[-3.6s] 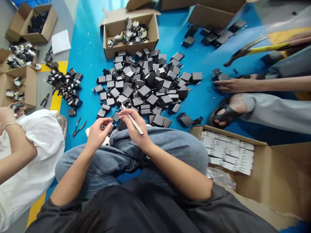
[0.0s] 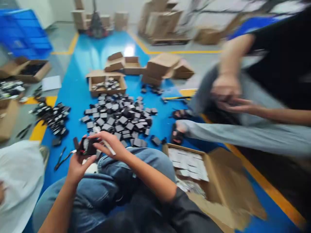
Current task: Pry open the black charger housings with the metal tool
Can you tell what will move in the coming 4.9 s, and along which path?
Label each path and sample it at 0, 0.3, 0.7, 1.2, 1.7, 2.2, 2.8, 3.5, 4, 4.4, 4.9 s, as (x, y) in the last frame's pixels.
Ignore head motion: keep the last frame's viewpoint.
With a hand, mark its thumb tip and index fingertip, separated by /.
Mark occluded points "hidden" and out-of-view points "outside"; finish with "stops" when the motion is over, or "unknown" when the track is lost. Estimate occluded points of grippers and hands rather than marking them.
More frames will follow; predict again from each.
metal pen-shaped craft knife: (107, 146) (111, 146) (115, 166) (112, 168) (111, 170) (111, 168) (110, 167) (108, 170) (109, 171) (109, 170) (111, 169)
black charger housing: (86, 147) (89, 157) (88, 161) (90, 161) (90, 161) (90, 159) (90, 159) (90, 159) (90, 159) (90, 158) (93, 157)
right hand: (94, 145)/(91, 139) (103, 143)/(95, 137) (106, 162)/(99, 158) (101, 162)/(98, 161) (100, 163)/(97, 162) (100, 161)/(97, 160) (99, 159)/(98, 160) (99, 160)/(98, 162) (98, 161)/(97, 161) (98, 160)/(97, 161) (100, 158)/(100, 163)

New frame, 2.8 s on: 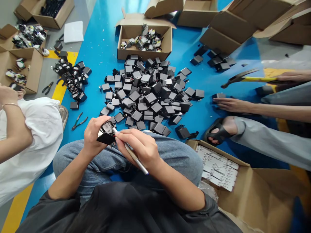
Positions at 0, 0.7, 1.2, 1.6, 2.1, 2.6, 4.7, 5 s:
metal pen-shaped craft knife: (130, 151) (128, 155) (127, 155) (128, 154) (130, 152) (135, 133) (115, 128) (116, 127)
black charger housing: (106, 133) (107, 133) (107, 133) (106, 132) (110, 132) (99, 123) hidden (103, 133)
left hand: (113, 131)/(109, 119) (113, 131)/(111, 120) (113, 131)/(112, 119) (113, 131)/(111, 119) (113, 130)/(114, 120) (114, 126)/(102, 109) unknown
right hand: (118, 137)/(116, 139) (117, 139)/(116, 141) (116, 140)/(115, 139) (117, 138)/(115, 139) (118, 137)/(118, 142) (123, 124)/(118, 122) (113, 129)/(112, 126) (113, 127)/(112, 123)

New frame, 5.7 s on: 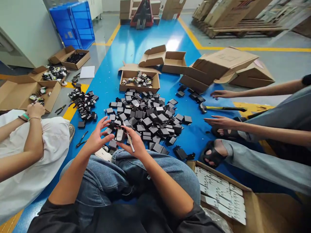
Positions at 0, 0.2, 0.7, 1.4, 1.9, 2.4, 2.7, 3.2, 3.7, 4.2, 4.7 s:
metal pen-shaped craft knife: (130, 140) (131, 142) (134, 141) (146, 144) (149, 152) (147, 152) (146, 149) (146, 147) (146, 146) (142, 147) (145, 143)
black charger housing: (121, 135) (122, 136) (124, 136) (110, 135) (114, 137) (116, 140) (116, 140) (116, 141) (118, 142) (115, 138) (117, 142)
left hand: (115, 135)/(110, 119) (118, 139)/(114, 121) (119, 134)/(117, 127) (119, 139)/(112, 126) (122, 141)/(117, 130) (123, 144)/(119, 133) (124, 143)/(120, 132) (124, 145)/(120, 134) (124, 146)/(121, 135) (124, 142)/(118, 132) (123, 147)/(120, 136)
right hand: (117, 143)/(120, 128) (120, 142)/(122, 127) (121, 142)/(127, 127) (137, 142)/(131, 130) (137, 144)/(132, 142) (133, 143)/(130, 143) (133, 142)/(130, 142) (133, 140)/(130, 143) (133, 140)/(132, 145) (130, 140)/(128, 143) (132, 139)/(132, 145)

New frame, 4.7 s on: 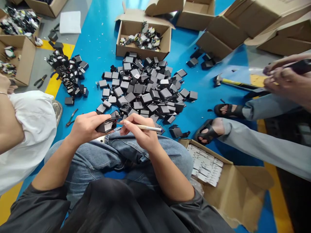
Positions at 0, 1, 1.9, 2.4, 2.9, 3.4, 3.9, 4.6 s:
metal pen-shaped craft knife: (141, 127) (146, 131) (144, 137) (144, 132) (144, 127) (146, 142) (141, 141) (140, 140)
left hand: (114, 130)/(110, 117) (117, 130)/(113, 115) (114, 127)/(109, 112) (116, 129)/(111, 115) (116, 128)/(113, 115) (118, 132)/(118, 116) (119, 135)/(121, 118) (119, 132)/(121, 117)
right hand: (124, 121)/(125, 129) (129, 122)/(128, 132) (127, 125)/(126, 133) (126, 123)/(127, 132) (126, 121)/(127, 130) (124, 132)/(122, 132) (120, 132)/(119, 133) (120, 130)/(119, 132)

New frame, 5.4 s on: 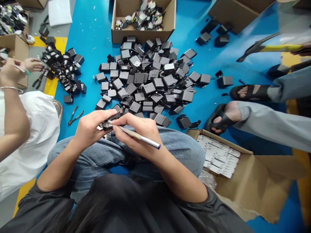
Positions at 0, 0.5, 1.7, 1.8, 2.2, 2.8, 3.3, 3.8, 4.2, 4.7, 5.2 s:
metal pen-shaped craft knife: (135, 134) (132, 134) (163, 121) (159, 118) (137, 120) (146, 124) (129, 164) (123, 155) (122, 153) stops
left hand: (116, 127)/(118, 112) (114, 123)/(117, 112) (115, 123)/(109, 108) (113, 122)/(109, 105) (116, 125)/(112, 101) (122, 132)/(110, 110) (119, 130)/(104, 109) (118, 128)/(106, 111) (118, 127)/(106, 112) (113, 124)/(106, 114) (112, 123)/(107, 114)
right hand: (116, 126)/(114, 128) (114, 124)/(113, 127) (140, 107)/(134, 114) (142, 102)/(130, 108) (119, 118)/(116, 110) (129, 118)/(117, 116) (108, 147)/(104, 144) (108, 139)/(106, 142) (107, 138)/(105, 140) (108, 137)/(106, 143) (109, 137)/(109, 143)

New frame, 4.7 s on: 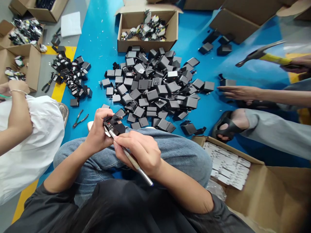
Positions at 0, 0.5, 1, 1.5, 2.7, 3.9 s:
metal pen-shaped craft knife: (129, 157) (130, 155) (130, 154) (134, 152) (138, 125) (133, 127)
black charger housing: (114, 126) (113, 126) (114, 125) (116, 127) (94, 95) (90, 95)
left hand: (119, 128)/(113, 117) (118, 127)/(115, 118) (119, 128)/(117, 118) (118, 129)/(119, 120) (96, 97)/(94, 91) (92, 98)/(90, 90)
right hand: (115, 140)/(114, 145) (117, 139)/(117, 145) (117, 138)/(116, 144) (120, 136)/(119, 143) (127, 115)/(126, 119) (125, 117)/(124, 121)

